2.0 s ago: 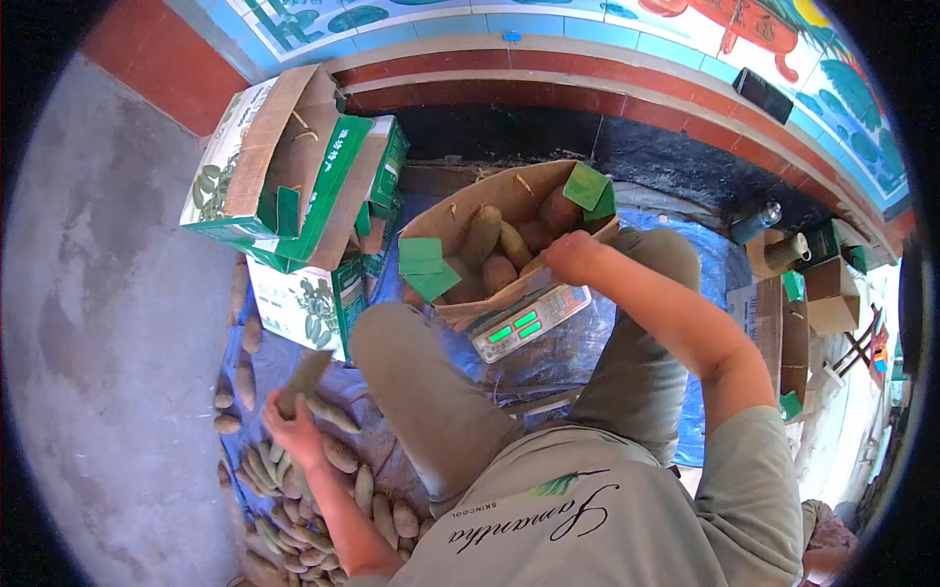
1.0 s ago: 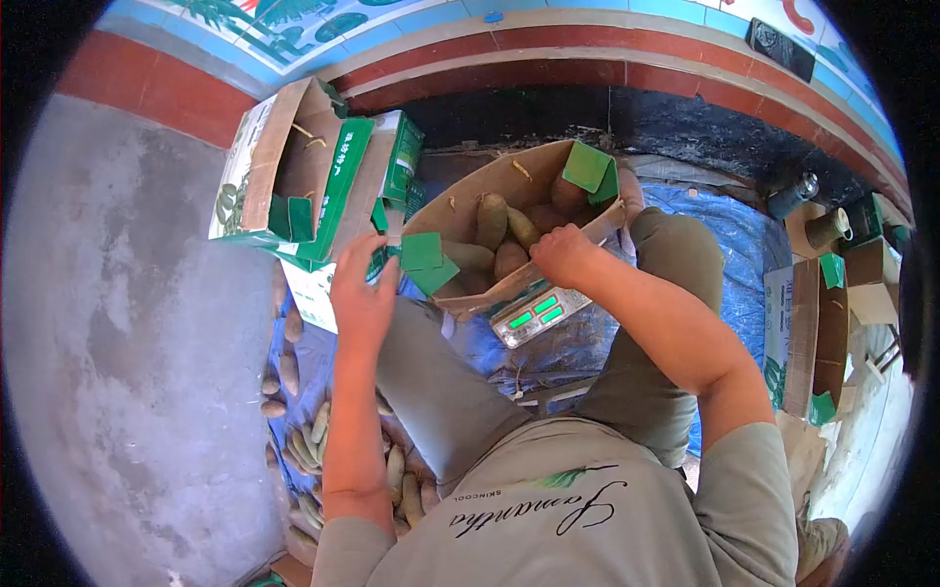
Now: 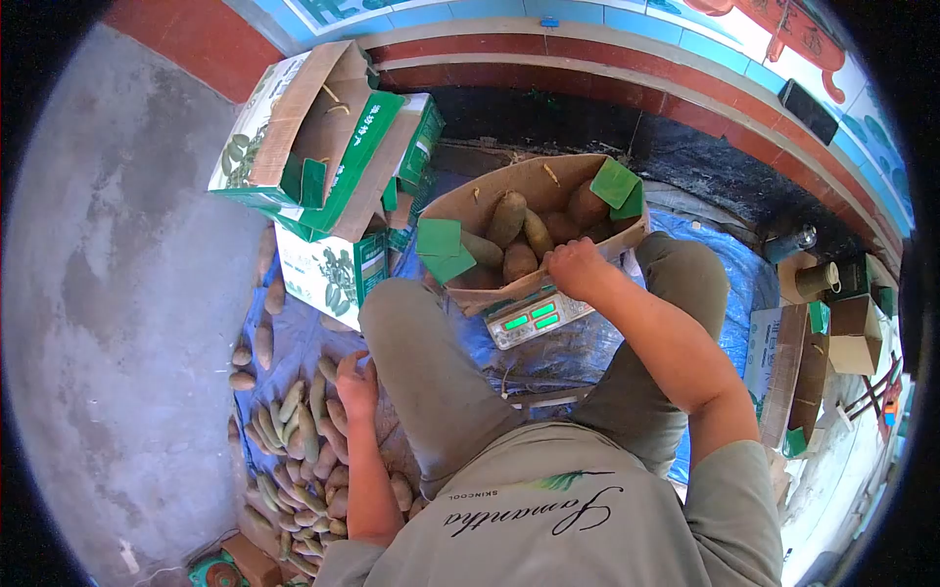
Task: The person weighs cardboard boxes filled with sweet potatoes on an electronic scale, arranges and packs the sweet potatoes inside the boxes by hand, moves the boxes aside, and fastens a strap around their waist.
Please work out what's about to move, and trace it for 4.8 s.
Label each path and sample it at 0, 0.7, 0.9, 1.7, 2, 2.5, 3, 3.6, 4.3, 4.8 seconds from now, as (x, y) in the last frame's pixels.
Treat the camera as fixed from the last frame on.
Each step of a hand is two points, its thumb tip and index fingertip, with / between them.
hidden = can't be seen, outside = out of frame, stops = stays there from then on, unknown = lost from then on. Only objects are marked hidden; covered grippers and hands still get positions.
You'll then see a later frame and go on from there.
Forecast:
left hand: (369, 363)/(363, 354) (382, 377)/(379, 369) (390, 385)/(390, 377) (424, 420)/(424, 418) (428, 424)/(428, 424) (433, 442)/(431, 443) (429, 442)/(425, 443) (413, 465)/(410, 464) (426, 466)/(423, 465) (424, 493)/(412, 491)
right hand: (558, 269)/(560, 269) (558, 271)/(559, 269) (559, 270)/(559, 269) (558, 270)/(558, 269) (558, 271)/(558, 269) (556, 267)/(557, 266) (553, 270)/(556, 260) (548, 276)/(546, 265) (581, 238)/(573, 216) (670, 191)/(672, 189)

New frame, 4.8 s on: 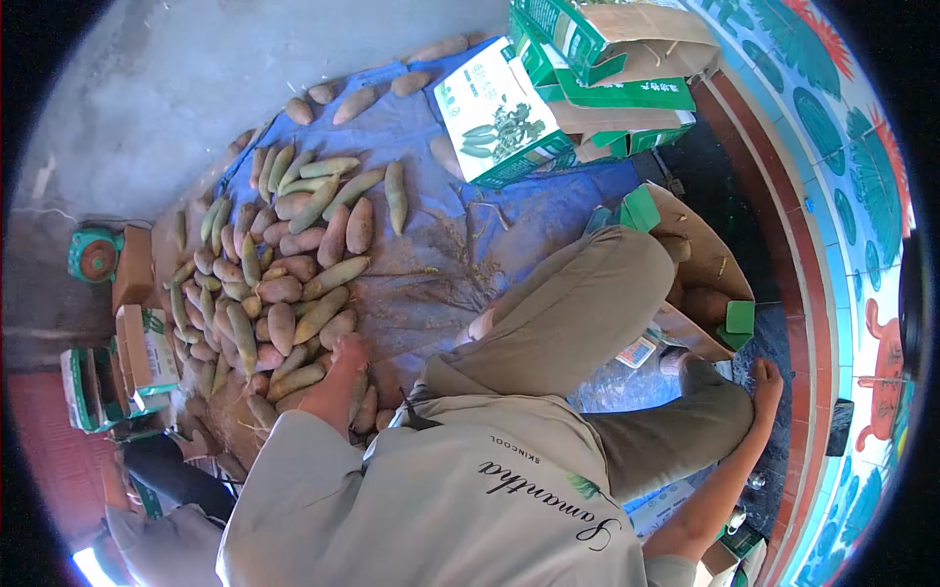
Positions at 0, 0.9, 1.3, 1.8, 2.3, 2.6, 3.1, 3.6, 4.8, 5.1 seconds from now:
plump reddish-brown sweet potato: (280, 326) (281, 322) (281, 322) (287, 318) (387, 287) (453, 204) (672, 228) (691, 299) stops
left hand: (368, 354)/(356, 341) (292, 339)/(270, 330) (293, 328)/(266, 323) (297, 316)/(291, 326) (379, 282)/(385, 293) (444, 204)/(448, 213) (690, 225)/(688, 203) (509, 192)/(511, 190) (356, 374)/(352, 375) (357, 371)/(353, 371)

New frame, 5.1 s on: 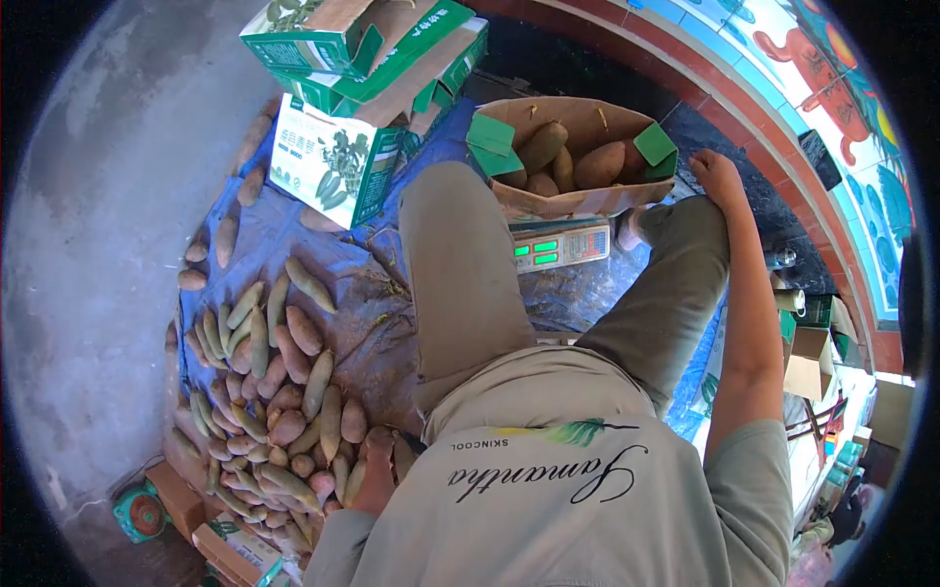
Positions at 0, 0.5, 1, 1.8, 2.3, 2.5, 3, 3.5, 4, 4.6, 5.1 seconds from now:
long greenish sweet potato: (514, 175) (514, 175) (514, 175) (514, 175) (514, 175) (514, 175) (514, 175) (517, 166) (526, 157) (628, 64) (305, 210)
left hand: (393, 441)/(391, 442) (404, 442)/(402, 443) (402, 432)/(400, 431) (332, 219)/(321, 194) (475, 110)/(469, 80) (512, 122)/(505, 90) (501, 132)/(493, 106) (488, 134)/(483, 112) (495, 133)/(489, 113) (533, 124)/(495, 63) (308, 267)/(275, 256)

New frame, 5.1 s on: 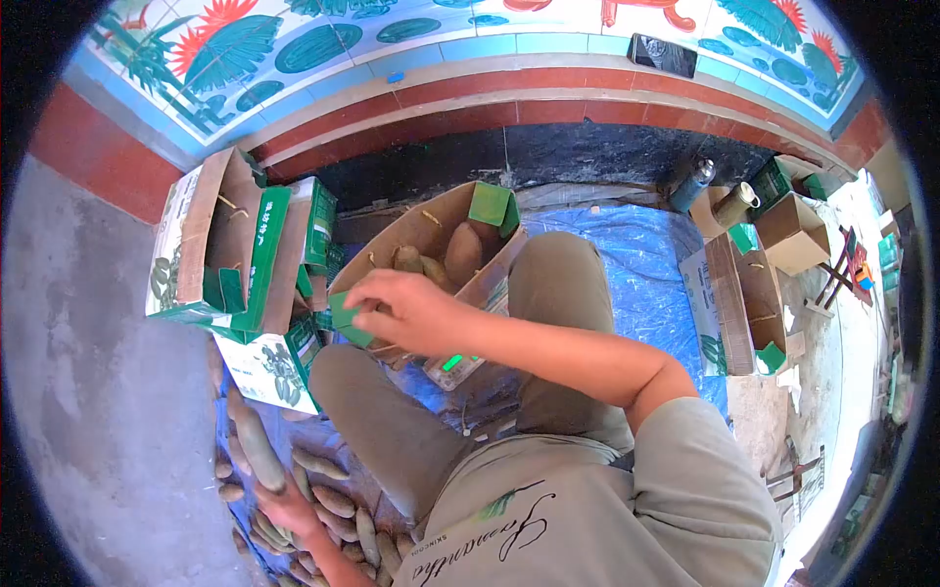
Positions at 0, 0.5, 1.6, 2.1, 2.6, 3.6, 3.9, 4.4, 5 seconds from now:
long greenish sweet potato: (257, 445) hidden hidden hidden hidden (316, 542) (316, 542) hidden hidden
left hand: (284, 478)/(259, 481) (324, 524)/(311, 531) (356, 332)/(345, 311) (413, 341)/(403, 319) (408, 339)/(397, 322) (318, 357)/(279, 343) (315, 359)/(277, 346) (318, 355)/(285, 339) (346, 332)/(316, 311)
right hand: (363, 322)/(354, 302) (452, 239)/(449, 228) (482, 202)/(481, 199) (501, 189)/(497, 194) (487, 182)/(481, 185) (440, 198)/(432, 199) (443, 196)/(435, 199) (440, 197)/(440, 208) (644, 114)/(642, 108)

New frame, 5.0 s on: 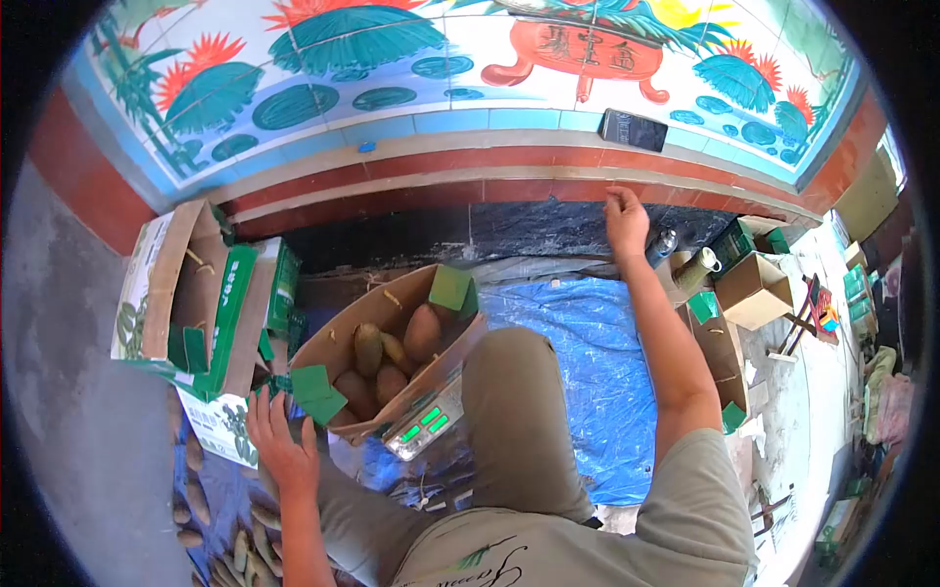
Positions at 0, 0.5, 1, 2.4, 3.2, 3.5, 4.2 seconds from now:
open cardboard box with green flaps, holding sweet potatoes: (389, 352) (389, 352) (389, 352) (388, 349) (381, 353) (382, 351) (510, 317)
left hand: (307, 418)/(279, 396) (324, 402)/(298, 378) (333, 390)/(307, 368) (381, 415)/(371, 393) (391, 417)/(383, 412) (387, 413)/(381, 411) (447, 343)/(449, 339)
right hand: (609, 199)/(608, 191) (636, 152)/(649, 125) (638, 139)/(640, 113) (475, 240)/(478, 225) (415, 283)/(412, 277) (401, 287)/(401, 286) (586, 306)/(593, 309)

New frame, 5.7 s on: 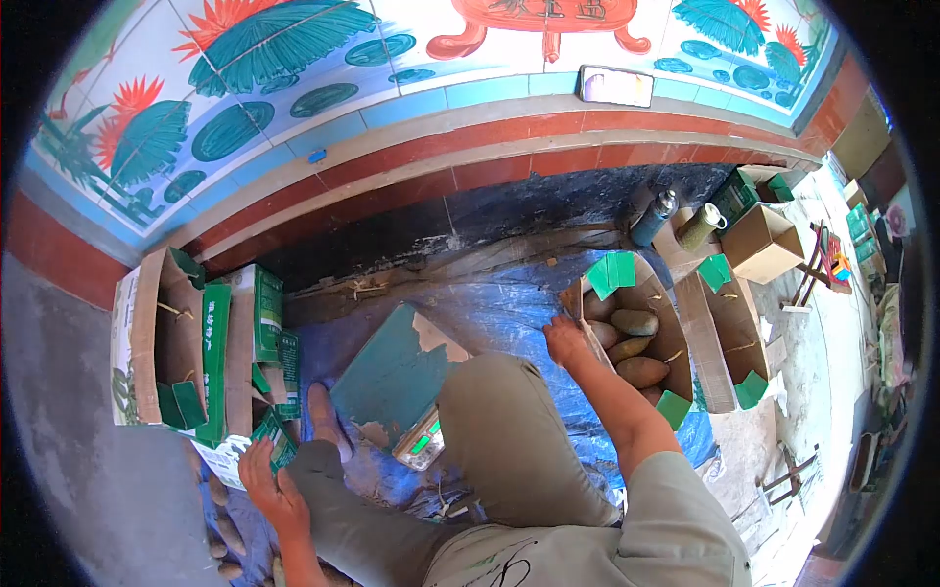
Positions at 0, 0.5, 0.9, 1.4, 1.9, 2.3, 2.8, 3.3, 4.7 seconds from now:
open cardboard box with green flaps, holding sweet potatoes: (632, 340) (634, 338) (639, 336) (650, 332) (657, 328) (645, 330) (637, 339) stops
left hand: (280, 466)/(268, 445) (279, 465)/(268, 447) (280, 463)/(272, 448) (277, 468)/(272, 457) (264, 479)/(264, 469) (260, 487)/(258, 476) (260, 489)/(259, 477) (264, 490)/(260, 481) (158, 413)/(140, 403)
right hand: (552, 338)/(549, 333) (555, 326)/(560, 320) (565, 319)/(570, 309) (583, 309)/(588, 303) (607, 302)/(613, 295) (577, 316)/(579, 313) (504, 293)/(502, 279) (366, 353)/(364, 338) (389, 370)/(386, 352)

